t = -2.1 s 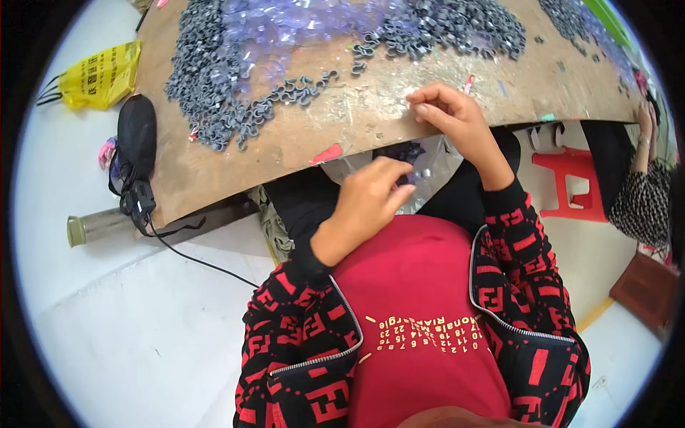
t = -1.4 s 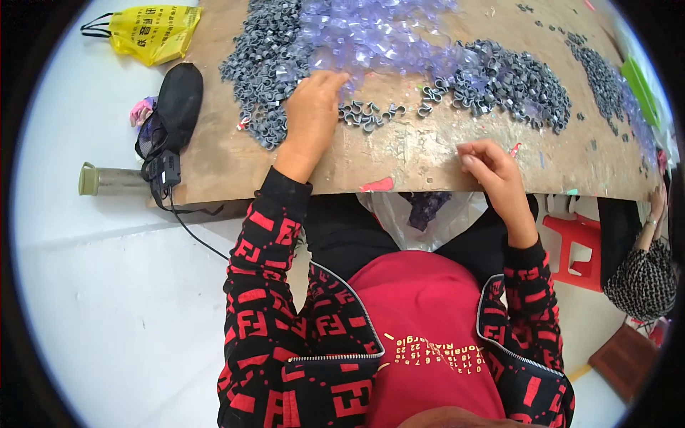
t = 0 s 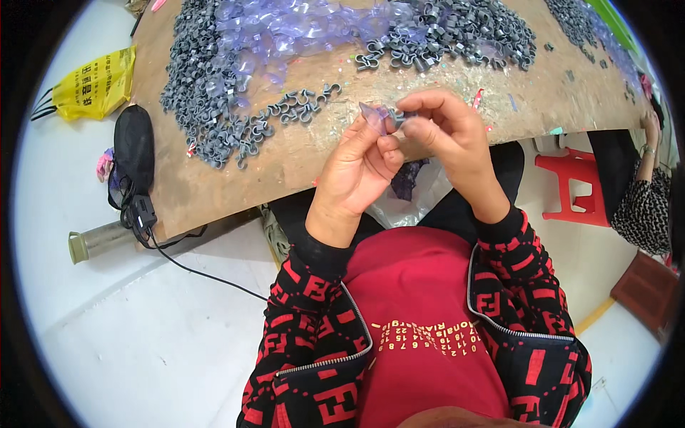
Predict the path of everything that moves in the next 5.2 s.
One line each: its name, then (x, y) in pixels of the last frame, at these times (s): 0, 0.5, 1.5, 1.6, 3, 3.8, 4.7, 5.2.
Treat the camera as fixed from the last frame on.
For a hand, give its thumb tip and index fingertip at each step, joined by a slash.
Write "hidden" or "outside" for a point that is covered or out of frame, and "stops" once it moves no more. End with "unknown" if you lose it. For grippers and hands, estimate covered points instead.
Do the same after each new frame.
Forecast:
translucent purple suction cup: (376, 117) (391, 128) (397, 136) (397, 138) (382, 132) (368, 123) stops
grey plastic clip: (398, 117) (405, 119) (421, 128) (421, 128) (422, 144) (405, 146) (415, 134) (401, 161)
left hand: (370, 120)/(375, 109) (385, 125)/(390, 120) (396, 140)/(400, 128) (396, 142)/(400, 127) (378, 133)/(373, 120) (366, 129)/(360, 115) (374, 133)/(365, 118) (371, 136)/(362, 116)
right hand: (408, 125)/(402, 104) (415, 124)/(407, 107) (429, 135)/(423, 119) (429, 135)/(422, 120) (431, 152)/(418, 136) (413, 155)/(404, 139) (432, 137)/(410, 129) (406, 172)/(402, 149)

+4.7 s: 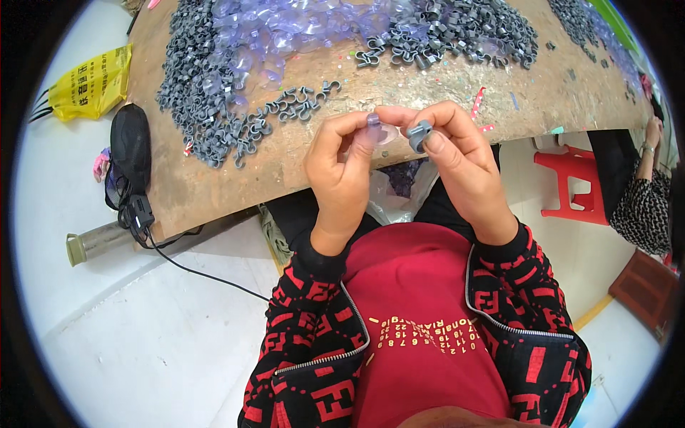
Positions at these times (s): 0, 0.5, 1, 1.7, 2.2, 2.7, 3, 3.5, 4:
translucent purple suction cup: (374, 128) (371, 125) (373, 130) (382, 136) (382, 132) (381, 131) (405, 137) (402, 129) (397, 146)
grey plastic clip: (418, 134) (404, 161) (399, 165) (404, 125) (398, 123) (391, 122) (412, 131) (411, 123) hidden
left hand: (376, 131)/(366, 116) (373, 134)/(363, 114) (367, 131)/(366, 118) (377, 137)/(378, 123) (377, 133)/(380, 124) (377, 134)/(381, 124) (400, 137)/(404, 137) (386, 133)/(387, 123) (393, 143)/(398, 146)
right hand: (436, 137)/(413, 128) (409, 172)/(404, 149) (405, 174)/(403, 153) (415, 134)/(410, 118) (410, 132)/(400, 110) (407, 132)/(399, 112) (430, 137)/(406, 121) (420, 129)/(410, 114) (428, 144)/(409, 134)

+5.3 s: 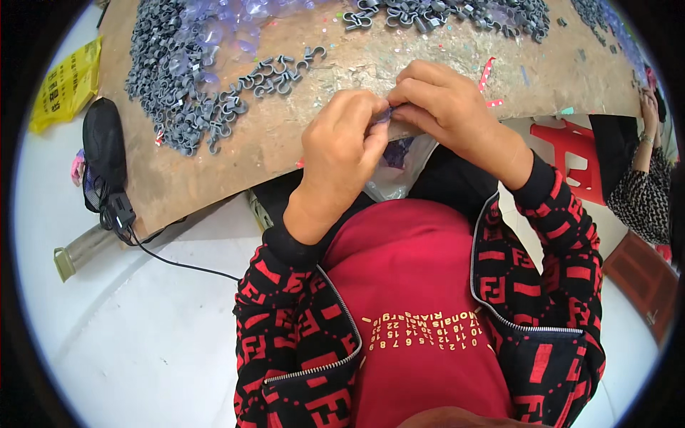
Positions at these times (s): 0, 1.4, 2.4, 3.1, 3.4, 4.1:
translucent purple suction cup: (381, 116) (406, 171) hidden hidden hidden hidden
grey plastic clip: (389, 111) (421, 169) hidden hidden hidden hidden
left hand: (380, 121)/(380, 109) (407, 188)/(408, 158) (273, 40)/(267, 33) (490, 152)/(428, 21) (466, 137)/(438, 17) (435, 125)/(398, 25)
right hand: (403, 109)/(399, 95) (442, 71)/(434, 55) (451, 30)/(447, 66) (518, 150)/(433, 25) (475, 174)/(433, 9) (419, 203)/(356, 76)

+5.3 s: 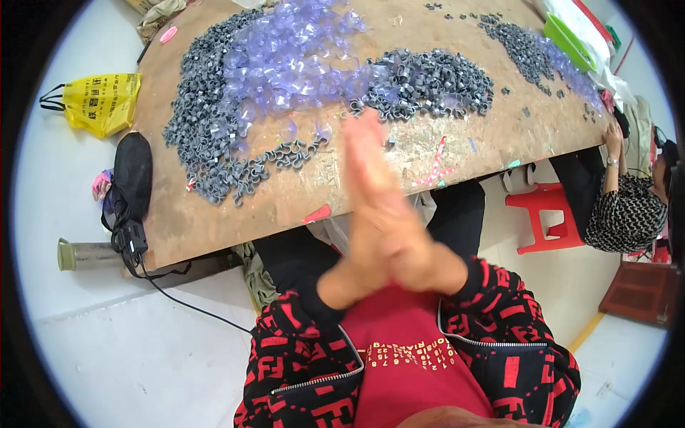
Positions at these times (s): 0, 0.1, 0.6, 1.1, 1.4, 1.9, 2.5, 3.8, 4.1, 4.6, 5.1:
translucent purple suction cup: (322, 132) (322, 132) (322, 132) (322, 132) (322, 132) (322, 132) (322, 132) (380, 140) (385, 144) stops
grey plastic clip: (390, 143) (390, 143) (390, 143) (390, 143) (390, 143) (390, 143) (390, 143) (414, 139) (416, 146) (405, 146) (405, 148)
left hand: (392, 202)/(351, 117) (421, 198)/(399, 117) (377, 153)/(346, 106) (421, 226)/(432, 207) (441, 269)/(437, 212) (426, 220)/(433, 241) (367, 174)/(378, 141) (368, 147)/(370, 137) (375, 151)/(370, 146) (369, 146)/(369, 140) (373, 146)/(376, 126)
right hand: (387, 239)/(354, 135) (445, 195)/(362, 115) (363, 247)/(345, 158) (383, 266)/(375, 259) (400, 273)/(386, 265) (385, 275)/(359, 281) (412, 143)/(403, 138) (414, 148)/(408, 128) (414, 158)/(409, 138) (408, 149)/(404, 133) (408, 150)/(403, 140)

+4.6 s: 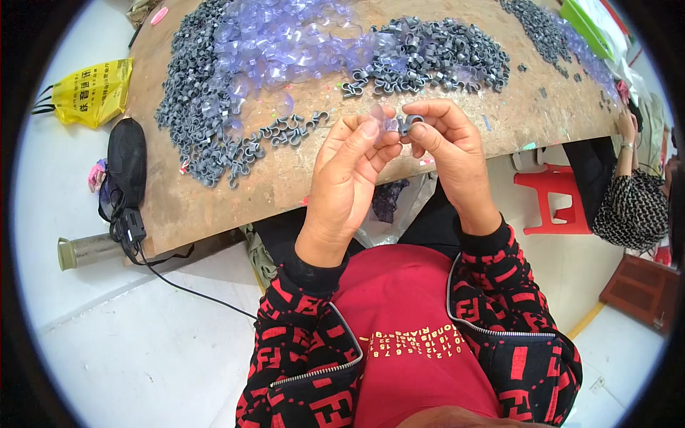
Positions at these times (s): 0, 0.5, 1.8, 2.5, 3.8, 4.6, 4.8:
translucent purple suction cup: (383, 120) (387, 123) (387, 138) stops
grey plastic clip: (409, 124) (409, 126) (422, 107) (408, 122) (400, 135) stops
left hand: (367, 124)/(368, 117) (373, 124)/(375, 100) (380, 139)/(384, 124) (379, 138)/(385, 134) (380, 138)/(391, 141) stops
right hand: (412, 127)/(407, 109) (413, 128)/(406, 116) (426, 116)/(413, 106) (412, 134)/(402, 113) (409, 136)/(394, 118) (409, 142)/(397, 125) (406, 141)/(393, 120)

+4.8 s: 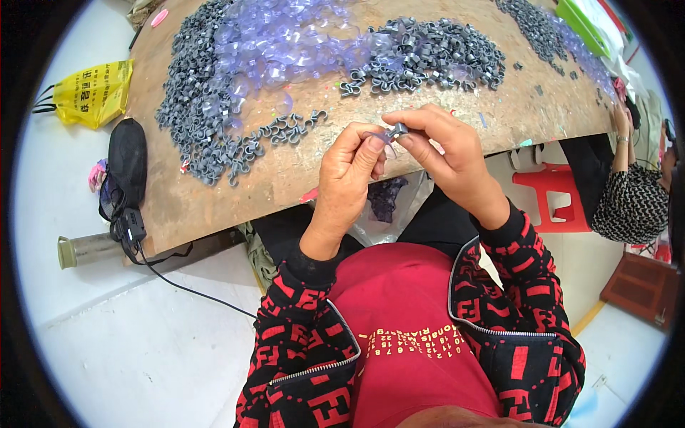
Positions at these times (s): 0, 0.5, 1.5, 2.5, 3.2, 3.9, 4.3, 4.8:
translucent purple suction cup: (383, 138) (385, 151) (380, 157) (370, 153) (372, 154) (371, 153) hidden hidden
grey plastic clip: (398, 131) hidden hidden (379, 147) (380, 152) (381, 153) hidden hidden
left hand: (377, 136)/(385, 138) (377, 142)/(386, 159) (378, 151)/(382, 160) (368, 168)/(367, 138) (372, 160)/(370, 148) (374, 162)/(371, 148) (389, 222)/(398, 203) (306, 114)/(294, 111)
right hand: (403, 137)/(390, 117) (412, 145)/(384, 131) (406, 152)/(380, 139) (382, 153)/(383, 138) (389, 153)/(385, 143) (387, 156)/(389, 147) (385, 139)/(381, 130) (336, 114)/(319, 105)

